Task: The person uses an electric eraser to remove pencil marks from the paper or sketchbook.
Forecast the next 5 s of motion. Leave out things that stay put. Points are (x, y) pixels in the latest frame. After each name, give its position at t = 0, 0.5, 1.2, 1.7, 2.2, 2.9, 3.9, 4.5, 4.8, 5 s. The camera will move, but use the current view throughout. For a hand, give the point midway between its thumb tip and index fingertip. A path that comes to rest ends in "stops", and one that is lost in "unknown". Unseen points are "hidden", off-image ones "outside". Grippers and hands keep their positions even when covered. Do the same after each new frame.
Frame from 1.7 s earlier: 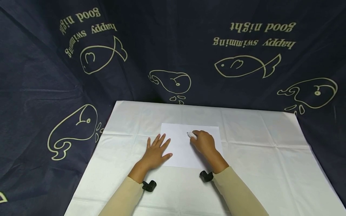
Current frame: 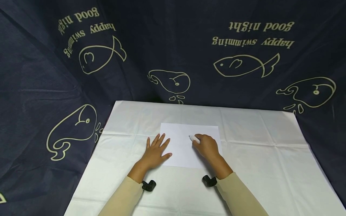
white electric eraser: (195, 139) (195, 139) (194, 139) (194, 139) (193, 139) (188, 139) (186, 140) (188, 138) (191, 138) (193, 137)
right hand: (199, 139) (198, 139) (196, 139) (197, 138) (196, 139) (191, 139) (189, 140) (190, 139) (192, 138) (194, 137)

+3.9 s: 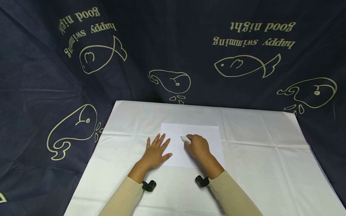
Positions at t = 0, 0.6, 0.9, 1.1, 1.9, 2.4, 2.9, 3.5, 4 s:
white electric eraser: (187, 140) (189, 139) (191, 138) (193, 138) (204, 135) (210, 141) (212, 146) (213, 148) (215, 149)
white sheet of paper: (190, 145) (190, 145) (189, 147) (188, 147) (182, 146) (178, 145) stops
right hand: (189, 140) (190, 139) (192, 138) (194, 137) (206, 136) (213, 139) (215, 143) (217, 143) unknown

